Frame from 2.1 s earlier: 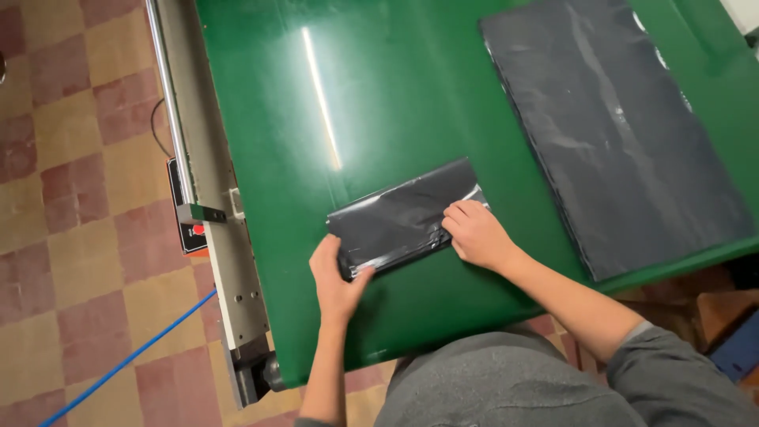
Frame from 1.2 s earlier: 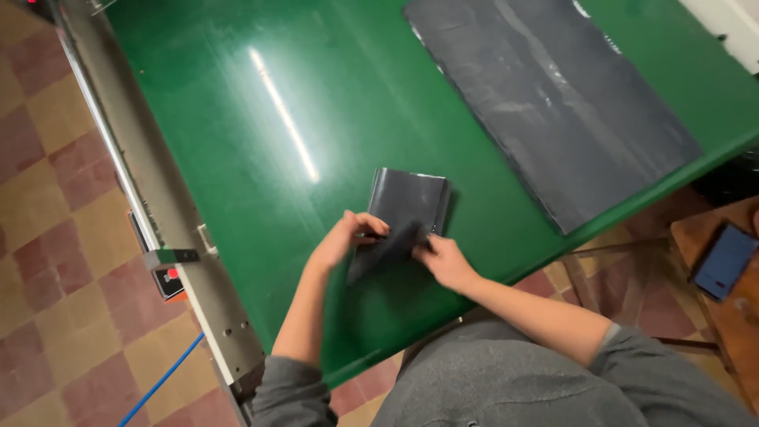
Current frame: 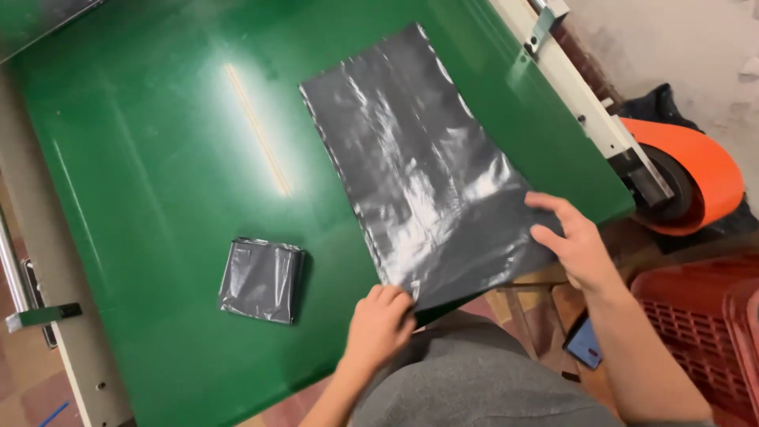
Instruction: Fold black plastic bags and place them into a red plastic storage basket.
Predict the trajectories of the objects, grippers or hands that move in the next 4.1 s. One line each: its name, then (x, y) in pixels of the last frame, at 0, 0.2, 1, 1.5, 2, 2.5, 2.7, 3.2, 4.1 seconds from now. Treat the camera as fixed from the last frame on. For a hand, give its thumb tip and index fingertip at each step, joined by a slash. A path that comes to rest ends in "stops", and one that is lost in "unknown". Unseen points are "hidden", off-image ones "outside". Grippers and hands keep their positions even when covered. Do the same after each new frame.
black plastic bag: (261, 280) (261, 280) (261, 280) (261, 280) (261, 280) (261, 280) (261, 280) (276, 283) (355, 316)
black plastic bag: (421, 172) (414, 178) (413, 179) (413, 196) (436, 214) (455, 193) (473, 194) (299, 258) (357, 300)
left hand: (407, 312)/(407, 301) (359, 241)/(356, 239) (367, 168)/(375, 164) (348, 221)/(340, 207) (423, 229)/(418, 237) (417, 180)/(407, 184) (425, 183)/(410, 177) (236, 270)/(224, 269) (356, 306)/(350, 290)
right hand: (534, 225)/(539, 195) (540, 153)/(507, 173) (423, 108)/(422, 96) (478, 208)/(468, 197) (435, 263)/(429, 250) (476, 206)/(465, 203) (478, 204)/(476, 202) (301, 275)/(302, 257) (368, 321)/(376, 282)

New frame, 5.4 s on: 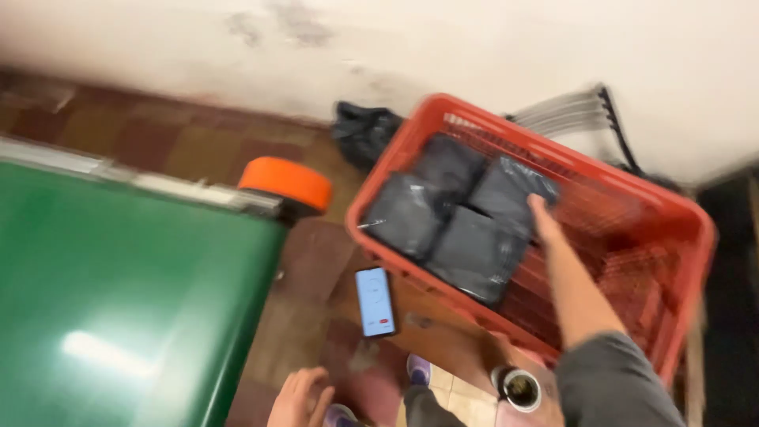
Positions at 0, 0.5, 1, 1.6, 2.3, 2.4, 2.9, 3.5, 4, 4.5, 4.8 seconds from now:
left hand: (329, 392)/(323, 375) outside outside outside outside outside outside outside outside outside outside
right hand: (536, 193)/(542, 197) (262, 344)/(280, 294) outside outside outside outside outside outside outside outside outside

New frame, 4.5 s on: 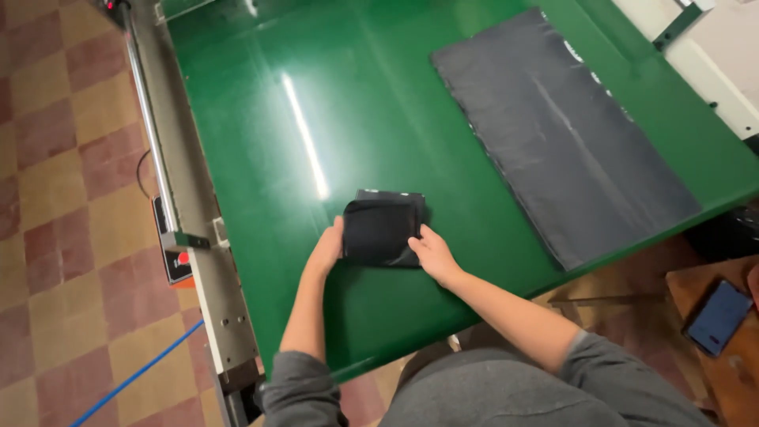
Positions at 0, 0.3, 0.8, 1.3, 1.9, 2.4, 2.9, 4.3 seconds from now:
black plastic bag: (561, 140) (561, 140) (542, 139) (518, 158) (479, 184) (494, 198) (508, 191) (451, 173)
left hand: (342, 217)/(361, 228) (365, 220)/(351, 231) (574, 279)/(575, 236) (577, 249)/(564, 246) (430, 138)/(415, 136) (423, 183)/(460, 162) (514, 233)/(504, 208) (402, 181)/(395, 173)
right hand: (408, 237)/(416, 239) (409, 233)/(410, 233) (621, 262)/(622, 195) (684, 220)/(664, 209) (493, 86)/(491, 78) (541, 119)/(537, 110) (582, 178)/(571, 166) (448, 195)/(447, 180)

